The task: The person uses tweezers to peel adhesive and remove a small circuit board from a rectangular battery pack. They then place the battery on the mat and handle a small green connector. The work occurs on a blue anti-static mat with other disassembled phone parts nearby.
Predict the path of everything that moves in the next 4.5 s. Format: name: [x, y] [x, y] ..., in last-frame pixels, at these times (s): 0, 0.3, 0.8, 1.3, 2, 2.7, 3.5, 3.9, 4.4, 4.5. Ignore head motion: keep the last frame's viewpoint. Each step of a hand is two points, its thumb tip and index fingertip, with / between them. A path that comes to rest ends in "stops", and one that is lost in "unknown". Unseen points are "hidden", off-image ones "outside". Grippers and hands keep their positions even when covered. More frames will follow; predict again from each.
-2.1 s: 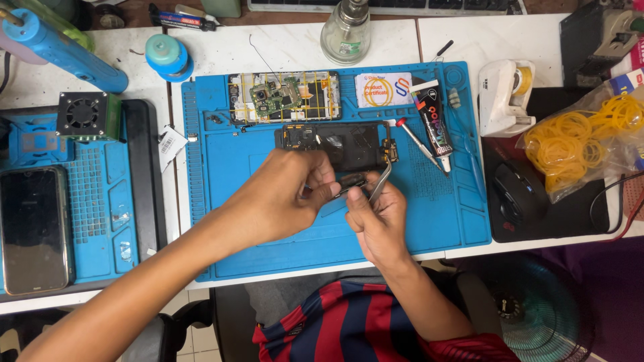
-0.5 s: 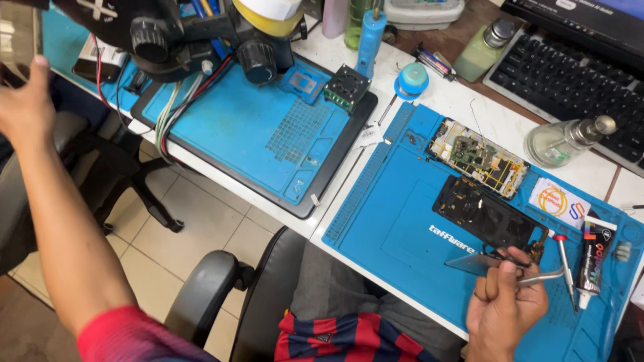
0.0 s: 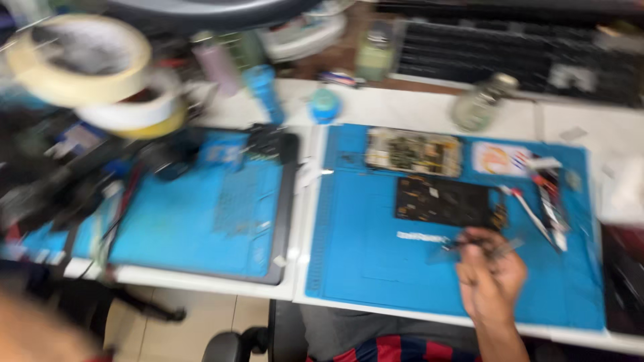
silver phone battery with circuit strip: [455, 250] [438, 242] [438, 237] [455, 237] [462, 232] [463, 242] [472, 242] [474, 245] [498, 245] [498, 232]
curved metal tweezers: [502, 250] [481, 240] [478, 233] [486, 236] [490, 236] [487, 243] [516, 249] [516, 248] [538, 239] [544, 239]
right hand: [472, 247]/[473, 230] [450, 239]/[451, 227] [452, 228]/[449, 217] [456, 232]/[456, 222] [462, 239]/[465, 218] [454, 247]/[457, 236] [472, 249]/[484, 236] [474, 252]/[482, 239] [500, 250]/[511, 214] [508, 243]/[522, 213]

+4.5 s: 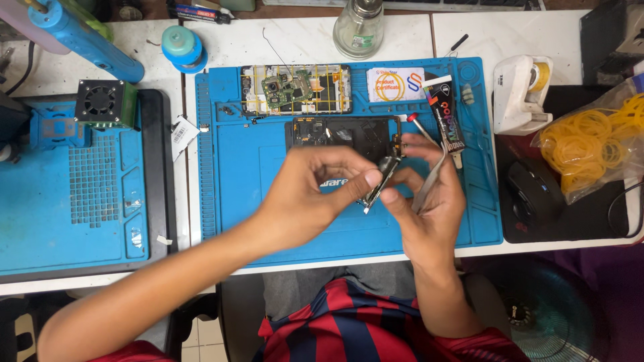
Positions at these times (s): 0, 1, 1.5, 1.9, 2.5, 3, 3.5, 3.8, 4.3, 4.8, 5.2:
silver phone battery with circuit strip: [380, 182] [333, 182] [335, 185] [337, 188] [341, 191] [337, 187] [332, 173] [334, 167] [331, 155] [329, 148] [351, 149]
curved metal tweezers: [429, 181] [401, 203] [403, 205] [405, 206] [404, 212] [404, 200] [395, 188] [397, 181] [396, 158] [392, 150] [416, 155]
left hand: [379, 184]/[381, 185] [363, 199]/[356, 191] [364, 201]/[353, 191] [366, 204]/[354, 197] [368, 203]/[358, 201] [360, 194]/[348, 190] [370, 197]/[351, 185] [360, 184]/[350, 180] [354, 164]/[345, 164] [354, 158]/[351, 133] [348, 176]/[359, 143]
right hand: [390, 194]/[409, 154] [377, 198]/[370, 187] [377, 200]/[370, 196] [380, 196]/[374, 196] [380, 198]/[374, 204] [380, 192]/[374, 196] [371, 185]/[365, 181] [372, 180]/[362, 179] [374, 166]/[367, 171] [371, 161]/[360, 162] [374, 165]/[381, 149]

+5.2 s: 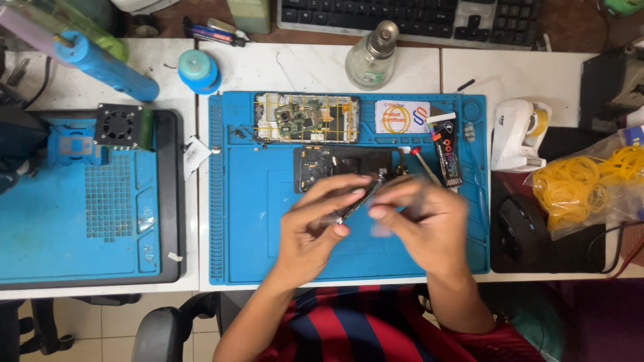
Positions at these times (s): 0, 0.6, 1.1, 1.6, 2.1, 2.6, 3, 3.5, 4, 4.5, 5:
silver phone battery with circuit strip: [357, 201] [342, 228] [345, 225] [338, 223] [334, 237] [320, 231] [318, 231] [320, 233] [324, 235] [344, 239] [345, 233]
curved metal tweezers: [414, 204] [414, 219] [411, 220] [381, 263] [380, 251] [380, 255] [372, 261] [383, 268] [399, 292] [413, 316] [413, 317]
left hand: [352, 227]/[364, 195] [332, 219]/[349, 220] [339, 225]/[341, 217] [331, 224]/[332, 213] [345, 246]/[340, 226] [335, 252]/[345, 247] [331, 251]/[343, 251] [329, 251]/[349, 248] [331, 254]/[350, 252] [346, 263]/[363, 260] [355, 264]/[367, 266]
right hand: [375, 208]/[383, 194] [381, 232]/[373, 216] [381, 234]/[377, 217] [368, 229]/[368, 219] [379, 234]/[366, 221] [384, 261]/[376, 241] [376, 262]/[371, 243] [381, 266]/[376, 244] [388, 267]/[382, 254] [390, 271]/[397, 271] [392, 277]/[399, 275]

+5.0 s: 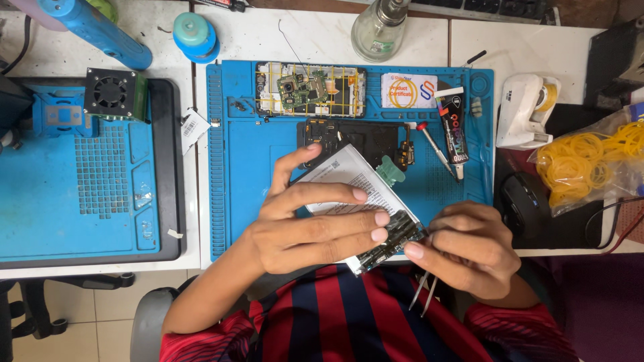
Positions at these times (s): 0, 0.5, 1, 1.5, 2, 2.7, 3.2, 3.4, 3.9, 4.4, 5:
silver phone battery with circuit strip: [357, 204] [354, 207] [358, 200] [359, 196] [359, 197] [354, 195] [357, 192] [356, 192] [356, 191] [358, 190] [341, 183]
curved metal tweezers: [426, 287] [437, 289] [442, 290] [443, 282] [447, 281] [451, 277] [454, 273] [453, 273] [453, 272] [452, 270] [445, 240]
left hand: [369, 235]/[384, 236] [366, 242]/[381, 242] [369, 246]/[383, 243] [372, 241]/[383, 237] [372, 245]/[386, 244] [374, 240]/[384, 237] [372, 233]/[380, 236] [373, 234]/[381, 234] [370, 233]/[381, 231] [372, 229]/[380, 232] [365, 222]/[377, 214]
right hand: [404, 248]/[413, 246] [416, 246]/[430, 243] [415, 252]/[426, 246] [408, 236]/[428, 236] [407, 236]/[427, 239] [410, 220]/[427, 230] [414, 219]/[430, 227] [414, 218]/[428, 225] [414, 213]/[427, 224] [414, 211]/[428, 222] [405, 227]/[428, 213]

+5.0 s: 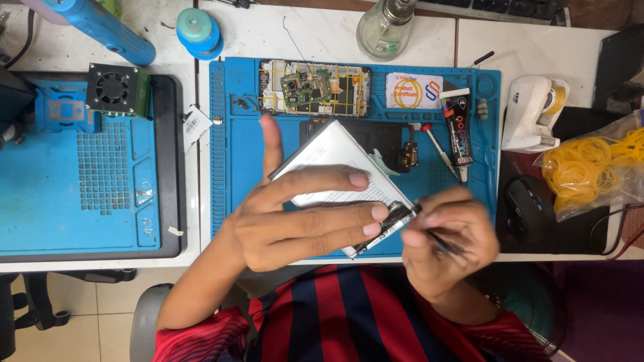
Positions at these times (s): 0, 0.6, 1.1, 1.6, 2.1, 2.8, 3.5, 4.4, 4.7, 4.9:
curved metal tweezers: [445, 245] [464, 232] [468, 227] [466, 225] [464, 224] [458, 221] [456, 218] [444, 221] stops
left hand: [363, 227]/[375, 219] [363, 212]/[371, 199] [362, 212]/[373, 201] [364, 215]/[372, 207] [361, 229]/[368, 211] [359, 227]/[370, 209] [359, 223]/[371, 208] [348, 215]/[369, 198] stops
right hand: [404, 232]/[429, 218] [403, 208]/[408, 196] [403, 210]/[405, 200] [405, 216]/[404, 205] [405, 219]/[404, 210] [397, 224]/[401, 202] [395, 228]/[401, 206] [381, 227]/[388, 213] stops

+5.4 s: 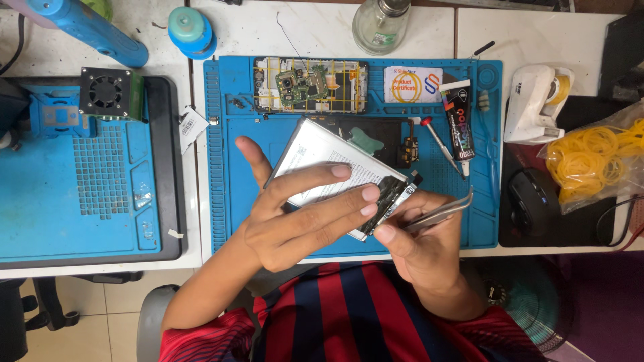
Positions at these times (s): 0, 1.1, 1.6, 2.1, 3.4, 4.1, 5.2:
silver phone battery with circuit strip: [336, 175] [365, 189] [376, 174] [370, 211] [409, 232] [407, 243] [397, 256]
curved metal tweezers: [439, 214] [439, 194] [424, 204] [398, 212] [468, 314] [465, 329] [475, 323]
left hand: [358, 213]/[369, 198] [349, 214]/[375, 191] [353, 216]/[350, 189] [359, 241]/[358, 224] [375, 293]/[386, 280] [368, 277]/[378, 291] [380, 260]/[378, 246]
right hand: [381, 229]/[385, 216] [393, 207]/[393, 171] [386, 208]/[388, 185] [371, 227]/[385, 168] [415, 268]/[428, 269] [415, 283]/[427, 282] [417, 246]/[428, 238]

